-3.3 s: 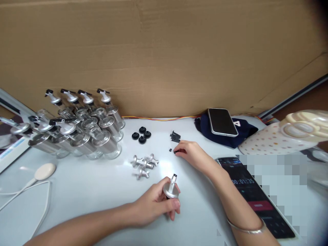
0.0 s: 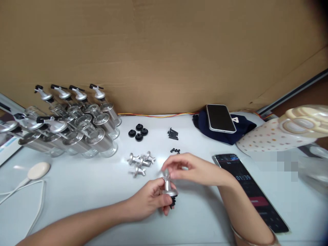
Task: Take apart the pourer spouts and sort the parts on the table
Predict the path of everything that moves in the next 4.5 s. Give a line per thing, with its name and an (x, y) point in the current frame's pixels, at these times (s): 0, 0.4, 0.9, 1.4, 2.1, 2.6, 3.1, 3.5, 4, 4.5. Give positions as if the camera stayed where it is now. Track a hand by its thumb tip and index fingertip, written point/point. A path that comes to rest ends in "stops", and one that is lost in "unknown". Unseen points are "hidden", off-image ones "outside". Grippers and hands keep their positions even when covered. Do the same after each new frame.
silver pourer spout: (169, 189) (170, 171) (172, 158) (162, 153) (168, 151) (169, 152) (181, 138) (172, 145) (181, 136) (156, 176)
black ribbed rubber stopper: (173, 202) (167, 179) (166, 159) (158, 154) (162, 152) (162, 152) (175, 136) (164, 145) (148, 135) (147, 140)
left hand: (172, 197)/(172, 195) (176, 190)/(170, 189) (169, 163)/(163, 161) (158, 151)/(151, 159) (161, 151)/(157, 158) (165, 162)/(157, 153) (158, 135)/(154, 134) (160, 149)/(163, 145) (143, 134)/(144, 133) (142, 140)/(146, 141)
right hand: (169, 172)/(169, 175) (172, 169)/(175, 165) (175, 157)/(183, 169) (162, 156)/(168, 170) (172, 154)/(170, 159) (170, 146)/(183, 163) (178, 143)/(180, 153) (177, 143)/(178, 159) (186, 142)/(179, 140) (163, 171)/(158, 177)

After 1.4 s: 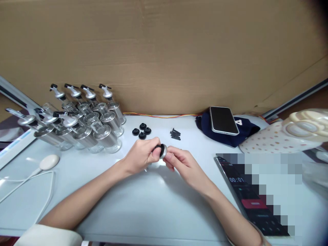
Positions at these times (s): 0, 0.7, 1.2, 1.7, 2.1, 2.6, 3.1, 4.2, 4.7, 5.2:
silver pourer spout: (164, 151) (170, 149) (171, 150) (184, 137) (174, 144) (183, 135) (158, 174) (155, 166) stops
black ribbed rubber stopper: (160, 150) (164, 149) (164, 149) (177, 134) (166, 142) (152, 133) (150, 139) (146, 141) stops
glass bottle with steel sleeve: (88, 139) (88, 139) (88, 139) (88, 139) (88, 139) (88, 139) (88, 139) (88, 139) (88, 139) (83, 150)
silver pourer spout: (70, 122) (70, 122) (70, 122) (70, 122) (70, 122) (70, 122) (70, 122) (70, 122) (70, 122) (64, 128)
black spout flip lever: (60, 114) (60, 114) (60, 114) (60, 114) (60, 114) (60, 114) (60, 114) (60, 114) (60, 114) (58, 124)
left hand: (160, 148)/(154, 155) (163, 148)/(159, 154) (167, 156)/(160, 149) (161, 132)/(157, 132) (163, 146)/(165, 143) (146, 132)/(148, 131) (145, 139)/(149, 140) (137, 131)/(141, 131) (48, 97)/(38, 92) (61, 123)/(72, 122)
right hand: (165, 152)/(169, 166) (174, 151)/(172, 156) (172, 143)/(184, 160) (180, 141)/(181, 150) (179, 140)/(180, 156) (187, 140)/(181, 138) (164, 168)/(159, 173) (160, 175)/(159, 173) (160, 162)/(161, 166) (163, 158)/(163, 158)

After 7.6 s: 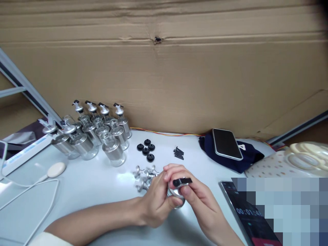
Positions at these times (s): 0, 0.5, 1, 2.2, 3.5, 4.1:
glass bottle with steel sleeve: (175, 202) (173, 203) (177, 207) (85, 160) (96, 150) (96, 150)
silver pourer spout: (178, 191) (177, 198) (182, 193) (189, 164) (186, 168) (172, 187)
black ribbed rubber stopper: hidden hidden hidden (190, 173) (186, 177) (175, 196)
black spout flip lever: (182, 182) (187, 197) (189, 180) (187, 154) (182, 154) (171, 175)
left hand: (181, 202)/(185, 184) (185, 214)/(180, 202) (184, 212)/(184, 190) (95, 145)/(90, 140) (180, 202)/(181, 196) (172, 186)/(178, 188)
right hand: (184, 187)/(170, 190) (186, 201)/(169, 194) (193, 184)/(175, 191) (189, 154)/(188, 160) (186, 159)/(185, 174) (167, 177)/(160, 171)

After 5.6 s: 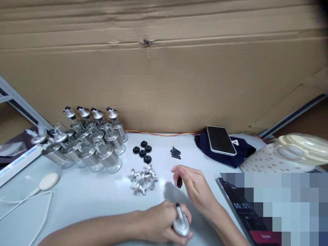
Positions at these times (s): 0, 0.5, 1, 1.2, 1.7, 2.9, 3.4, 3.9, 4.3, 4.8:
silver pourer spout: (181, 224) (161, 192) (152, 194) (163, 199) (169, 194) (171, 197) (179, 214) stops
black ribbed rubber stopper: hidden hidden hidden hidden (165, 201) hidden (171, 216) stops
black spout flip lever: (179, 182) (182, 163) (179, 161) (178, 158) stops
small black spout tip: (178, 205) (165, 182) (156, 185) (166, 195) (168, 182) hidden (186, 168) (186, 177) (185, 177) (182, 173)
left hand: (190, 234)/(184, 223) (162, 199)/(162, 187) (145, 200)/(151, 187) (152, 205)/(162, 192) (182, 205)/(169, 192) (181, 203)/(177, 201) (188, 231)/(186, 218) stops
right hand: (179, 167)/(175, 186) (187, 159)/(185, 162) (190, 166)/(179, 165) (187, 167)/(175, 163) (171, 178)/(171, 187) (166, 184)/(169, 193) (182, 160)/(185, 174) (189, 168)/(188, 177) (190, 177)/(188, 182) (189, 176)/(177, 166)

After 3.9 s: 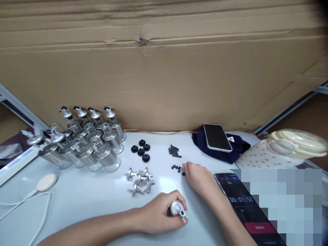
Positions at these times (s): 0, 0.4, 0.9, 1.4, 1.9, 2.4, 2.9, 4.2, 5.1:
silver pourer spout: (177, 208) (177, 209) (177, 209) (178, 209) (177, 204) (168, 170) (166, 174) (170, 177) (169, 175)
black ribbed rubber stopper: (170, 211) (170, 212) (170, 212) (170, 213) (170, 207) (163, 170) (161, 174) (166, 178) (162, 175)
left hand: (184, 223)/(184, 213) (184, 224)/(184, 213) (184, 225)/(184, 213) (184, 225)/(184, 213) (186, 220)/(183, 207) (162, 175)/(166, 167) (160, 172)/(158, 177) (164, 172)/(153, 182) (163, 179)/(156, 176)
right hand: (186, 165)/(185, 173) (187, 174)/(186, 178) (186, 173)/(174, 163) (184, 173)/(171, 172) (178, 173)/(173, 166) (171, 165)/(175, 180) (169, 171)/(172, 185) (173, 183)/(168, 177) (173, 175)/(180, 194)

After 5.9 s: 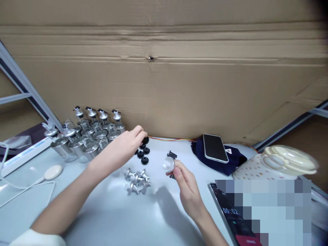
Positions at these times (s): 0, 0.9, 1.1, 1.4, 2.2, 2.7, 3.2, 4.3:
silver pourer spout: (169, 165) (153, 185) (151, 189) stops
black ribbed rubber stopper: (145, 140) hidden hidden hidden (134, 145) stops
steel-sleeved glass bottle with pourer: (79, 148) (79, 148) (79, 148) (79, 148) (78, 149) (84, 152) (115, 148) (110, 155)
left hand: (136, 140)/(141, 140) (142, 146)/(142, 141) (141, 146)/(141, 142) (140, 147)/(140, 143) (73, 136)/(71, 134) (46, 100)/(44, 105) (112, 122)/(114, 124) (62, 126)/(59, 130)
right hand: (175, 167)/(169, 178) (161, 189)/(153, 183) (160, 188)/(159, 187) (157, 192)/(155, 191) (157, 178)/(157, 182) (159, 175)/(158, 174) stops

